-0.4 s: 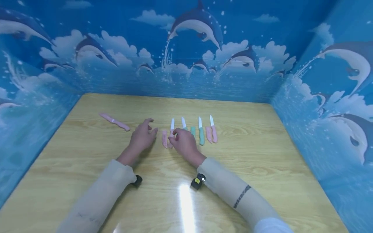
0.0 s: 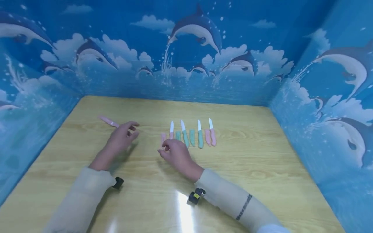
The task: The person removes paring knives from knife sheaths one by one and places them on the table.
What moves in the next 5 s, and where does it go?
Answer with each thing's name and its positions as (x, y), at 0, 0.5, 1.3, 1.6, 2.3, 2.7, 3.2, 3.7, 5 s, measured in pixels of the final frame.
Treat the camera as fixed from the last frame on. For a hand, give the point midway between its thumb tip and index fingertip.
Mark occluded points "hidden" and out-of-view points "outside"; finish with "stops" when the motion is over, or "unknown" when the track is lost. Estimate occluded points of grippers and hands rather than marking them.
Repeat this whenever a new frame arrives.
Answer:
pink-handled paring knife: (115, 125) (115, 125) (122, 128) (123, 129) (136, 131) (142, 133) (148, 133) (152, 136) (178, 146)
pink knife sheath: (105, 120) (105, 120) hidden hidden hidden hidden hidden hidden (164, 148)
left hand: (139, 129) (127, 127) (118, 126) (118, 128) (129, 128) (137, 129) (146, 131) (153, 137) (160, 148)
right hand: (160, 149) (145, 148) (140, 142) (139, 141) (141, 137) (148, 135) (156, 132) (166, 136) (194, 148)

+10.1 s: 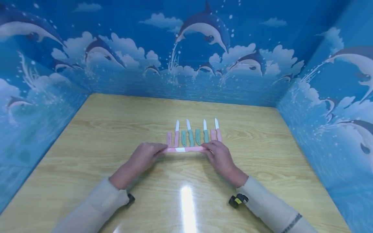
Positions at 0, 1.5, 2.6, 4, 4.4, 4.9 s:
pink-handled paring knife: (188, 150) (191, 149) (196, 147) (197, 147) (199, 139) (209, 133)
pink knife sheath: (169, 150) (167, 150) (162, 147) (155, 140) stops
left hand: (165, 150) (163, 149) (158, 147) (153, 142) stops
right hand: (200, 149) (204, 149) (208, 148) (209, 150) (207, 148) (207, 147)

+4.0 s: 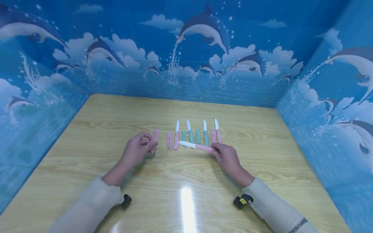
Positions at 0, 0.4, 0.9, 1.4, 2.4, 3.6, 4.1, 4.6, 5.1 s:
pink-handled paring knife: (198, 147) (199, 139) (209, 134) (208, 136) (195, 135) (171, 127) (164, 129) (162, 132) (162, 134)
left hand: (153, 142) (153, 143) (153, 142) (154, 142) (153, 141) (149, 137) stops
right hand: (209, 151) (207, 149) (207, 147) (204, 148) (193, 148) (169, 139) (164, 140) stops

